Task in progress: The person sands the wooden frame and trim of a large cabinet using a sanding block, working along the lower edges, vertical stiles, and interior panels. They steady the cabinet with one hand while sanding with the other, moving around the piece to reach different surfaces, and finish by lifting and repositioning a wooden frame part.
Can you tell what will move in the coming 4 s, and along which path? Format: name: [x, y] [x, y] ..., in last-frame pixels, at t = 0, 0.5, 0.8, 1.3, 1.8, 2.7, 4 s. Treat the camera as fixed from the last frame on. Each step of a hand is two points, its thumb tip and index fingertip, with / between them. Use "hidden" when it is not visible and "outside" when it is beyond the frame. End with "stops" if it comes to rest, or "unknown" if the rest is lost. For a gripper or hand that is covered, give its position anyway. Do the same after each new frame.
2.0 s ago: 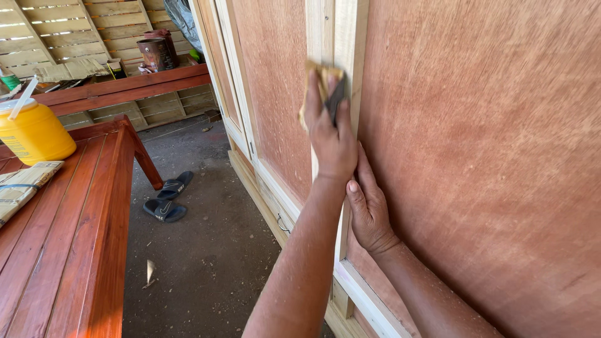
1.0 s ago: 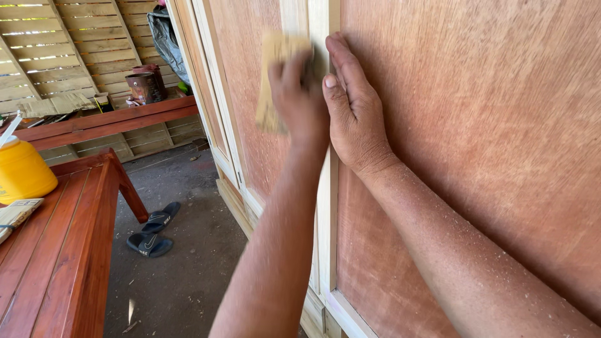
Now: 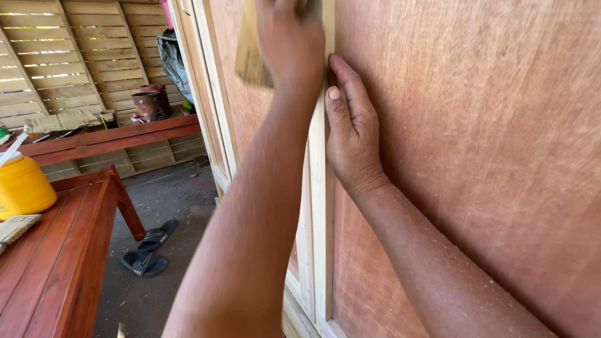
folded tan and black sandpaper: [257, 42] [257, 33] [285, 121] [281, 79] [287, 187] [288, 67] [293, 149]
left hand: [300, 18]/outside outside [316, 138]/[311, 118] [305, 96]/[309, 75] [310, 193]/[313, 178] [304, 56]/[292, 33] [302, 163]/[297, 155]
right hand: [332, 90]/[335, 60] [339, 54]/[339, 22] [336, 74]/[331, 38] [331, 77]/[325, 44] [326, 80]/[320, 48] [320, 86]/[312, 52] [328, 86]/[324, 47]

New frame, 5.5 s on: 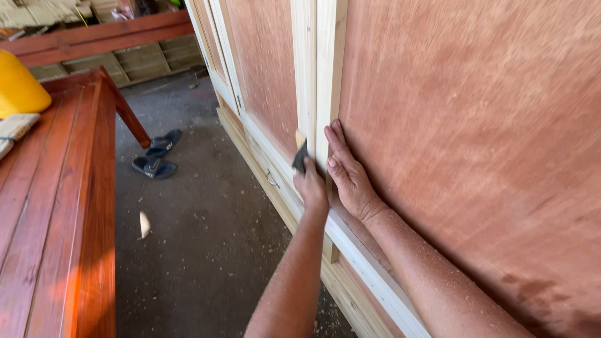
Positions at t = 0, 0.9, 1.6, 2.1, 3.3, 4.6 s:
folded tan and black sandpaper: [300, 155] [343, 247] [338, 255] [356, 282] [369, 294] [335, 245]
left hand: [307, 163]/[313, 162] [344, 233]/[342, 226] [352, 259]/[366, 263] [351, 270]/[360, 269] [375, 298]/[390, 304] [341, 253]/[349, 252]
right hand: [329, 158]/[328, 128] [343, 208]/[333, 196] [353, 244]/[340, 225] [355, 233]/[335, 223] [354, 229]/[326, 229] [347, 222]/[330, 212]

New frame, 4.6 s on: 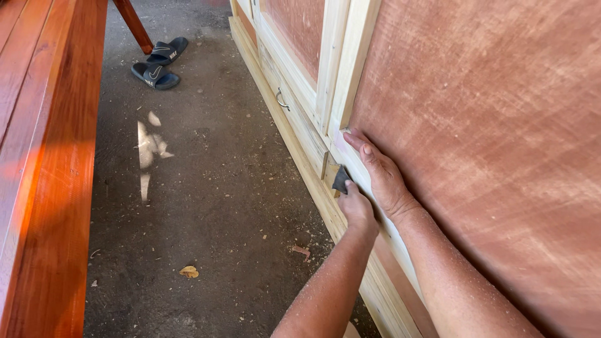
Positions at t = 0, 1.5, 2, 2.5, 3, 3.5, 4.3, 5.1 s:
folded tan and black sandpaper: [342, 180] [326, 189] [333, 179] [320, 178] [321, 160] [325, 184] [314, 193] [316, 201]
left hand: [347, 189]/[355, 190] [333, 187]/[325, 184] [337, 173]/[334, 169] [324, 177]/[325, 176] [327, 163]/[324, 159] [333, 185]/[340, 184] [327, 194]/[324, 192] [332, 212]/[327, 209]
right hand: [365, 144]/[344, 135] [361, 144]/[334, 144] [356, 146]/[332, 145] [351, 148]/[332, 146] [353, 149]/[332, 147] [356, 147]/[334, 145] stops

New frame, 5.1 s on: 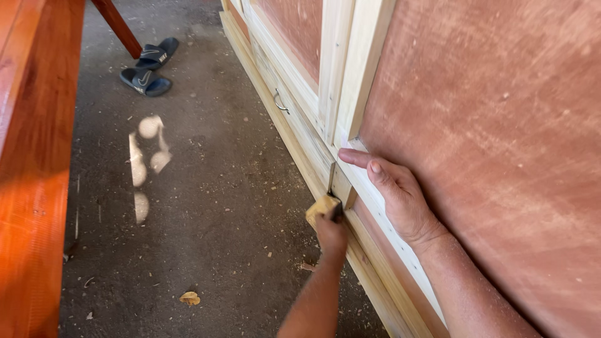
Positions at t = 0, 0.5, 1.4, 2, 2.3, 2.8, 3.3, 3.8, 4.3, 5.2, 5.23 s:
folded tan and black sandpaper: [324, 209] [332, 216] [337, 220] [367, 265] [354, 246] [363, 265] [381, 296] [390, 307] [359, 253] [323, 204] [327, 211]
left hand: [342, 221]/[336, 217] [350, 237]/[347, 232] [351, 242]/[348, 238] [378, 281]/[381, 275] [367, 272]/[366, 266] [376, 286]/[377, 280] [396, 326]/[399, 317] [405, 337]/[407, 331] [368, 271]/[365, 264] [333, 218]/[329, 213] [335, 219]/[331, 215]
right hand: [374, 161]/[343, 156] [370, 153]/[338, 151] [376, 136]/[337, 139] [369, 139]/[335, 142] [376, 150]/[340, 148] [386, 169]/[349, 162] [390, 175]/[353, 168] [393, 179]/[356, 172] [383, 173]/[361, 159] [328, 110]/[313, 119] [328, 110]/[312, 120]

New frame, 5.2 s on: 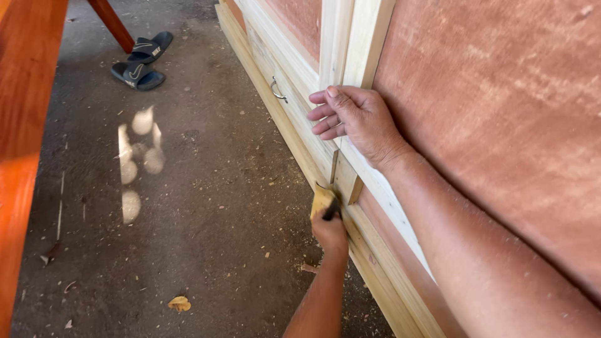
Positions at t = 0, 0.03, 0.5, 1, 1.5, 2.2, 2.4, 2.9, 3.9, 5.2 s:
folded tan and black sandpaper: [325, 202] [329, 208] [316, 193] [314, 192] [323, 167] [354, 145] [371, 155] [347, 48] [333, 100] hidden
left hand: [336, 216]/[332, 211] [338, 218]/[334, 214] [324, 197]/[321, 194] [322, 200]/[320, 196] [338, 158]/[341, 155] [372, 148]/[370, 141] [378, 148]/[360, 132] [367, 54]/[343, 36] [357, 106]/[367, 91] unknown
right hand: [330, 88]/[313, 101] [330, 88]/[312, 102] [331, 95]/[311, 112] [332, 98]/[311, 114] [336, 93]/[313, 112] [410, 163]/[400, 114] [417, 157]/[405, 111] [413, 156]/[401, 124] [409, 157]/[394, 112] unknown

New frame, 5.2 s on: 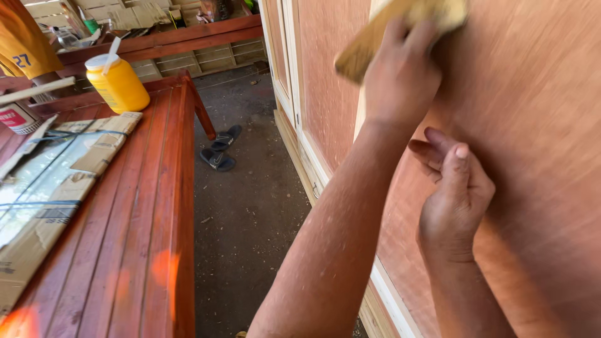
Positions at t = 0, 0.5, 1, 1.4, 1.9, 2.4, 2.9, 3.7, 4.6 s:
folded tan and black sandpaper: [399, 33] outside outside outside outside outside outside outside outside
left hand: [419, 53]/[430, 32] [435, 3]/outside outside outside outside outside outside outside outside
right hand: [463, 147]/[430, 135] outside outside outside outside outside outside outside unknown

